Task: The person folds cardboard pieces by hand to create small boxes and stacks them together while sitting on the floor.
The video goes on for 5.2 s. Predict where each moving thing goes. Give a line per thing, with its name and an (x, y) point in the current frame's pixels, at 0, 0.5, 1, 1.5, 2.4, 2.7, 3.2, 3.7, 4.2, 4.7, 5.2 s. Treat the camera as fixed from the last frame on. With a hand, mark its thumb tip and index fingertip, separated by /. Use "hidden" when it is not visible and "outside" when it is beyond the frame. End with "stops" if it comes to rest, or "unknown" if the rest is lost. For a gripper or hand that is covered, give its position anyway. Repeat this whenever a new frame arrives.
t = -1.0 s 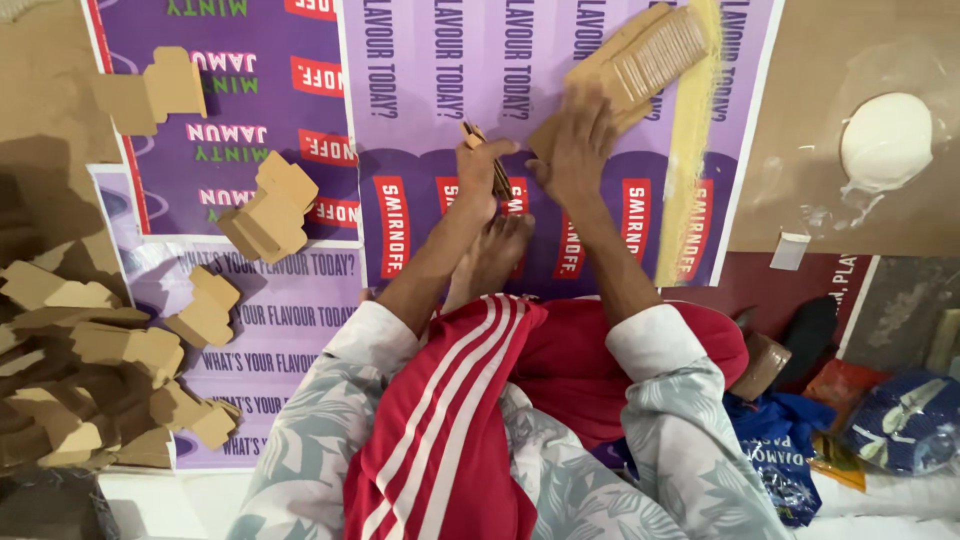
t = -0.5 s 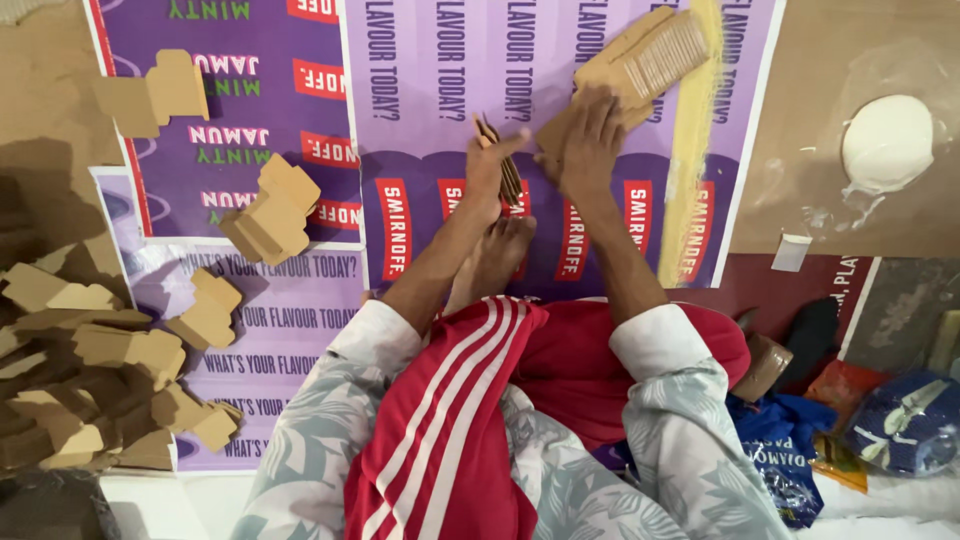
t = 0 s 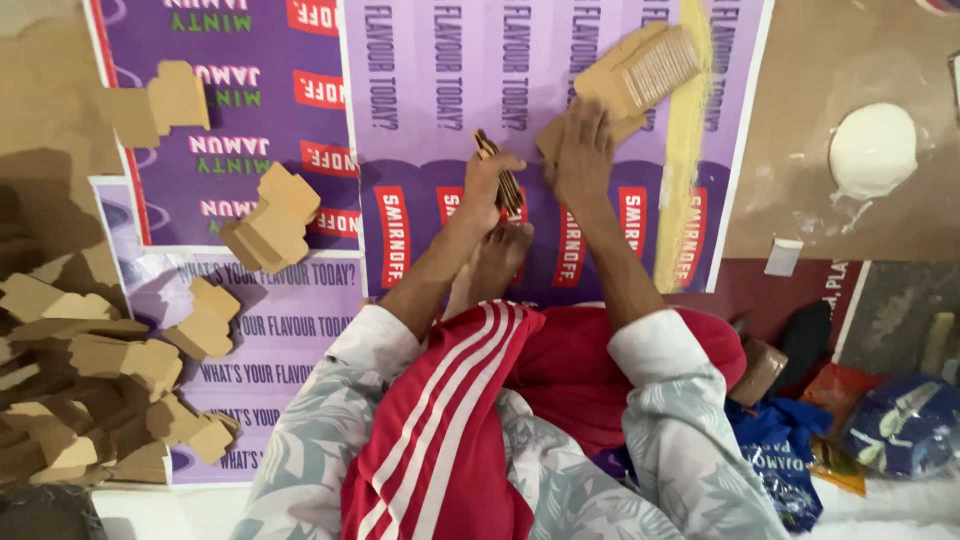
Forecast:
bundle of folded cardboard boxes: (501, 171) (457, 177) (478, 189) (499, 162) (507, 160) (509, 165) (516, 155) (514, 155) (520, 155) (524, 157) (527, 157)
brown cardboard box blank: (567, 138) (507, 161) (501, 162) hidden hidden hidden hidden hidden hidden hidden hidden
left hand: (521, 160)/(509, 160) (471, 163)/(459, 161) (494, 176)/(486, 164) (513, 152)/(506, 149) (522, 153)/(515, 148) (526, 146)/(521, 143) (533, 146)/(528, 146) (532, 147)/(527, 144) (537, 149)/(531, 144) stops
right hand: (550, 151)/(583, 100) (504, 191)/(490, 177) (507, 165)/(516, 150) (550, 138)/(581, 100) (553, 147)/(600, 92) (540, 147)/(567, 115) (560, 149)/(600, 97) (563, 138)/(591, 102) (571, 133)/(615, 82) (573, 133)/(611, 90) (576, 122)/(597, 95)

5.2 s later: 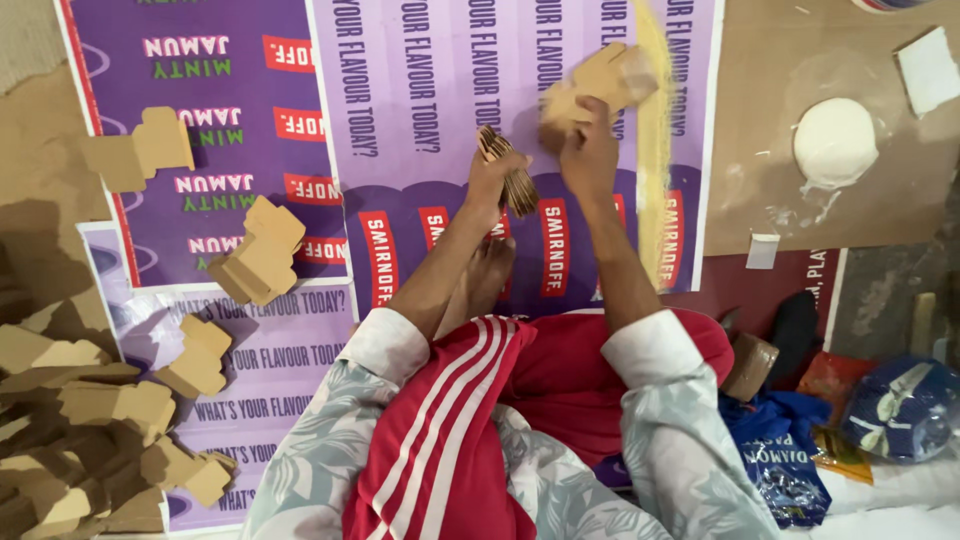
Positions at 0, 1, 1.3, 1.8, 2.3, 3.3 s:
bundle of folded cardboard boxes: (510, 171) (505, 173) (501, 166) (495, 172) (495, 164) (486, 184)
stack of flat cardboard blanks: (615, 81) (615, 81) (615, 81) (615, 81) (566, 114) (506, 150)
left hand: (525, 158)/(518, 154) (523, 158)/(515, 150) (517, 154)/(506, 155) (507, 158)/(502, 155) (511, 153)/(504, 147) (501, 170)/(496, 154)
right hand: (555, 135)/(574, 108) (562, 136)/(572, 113) (536, 146)/(578, 101) (529, 152)/(554, 121) (523, 165)/(523, 157) (509, 167)/(508, 158)

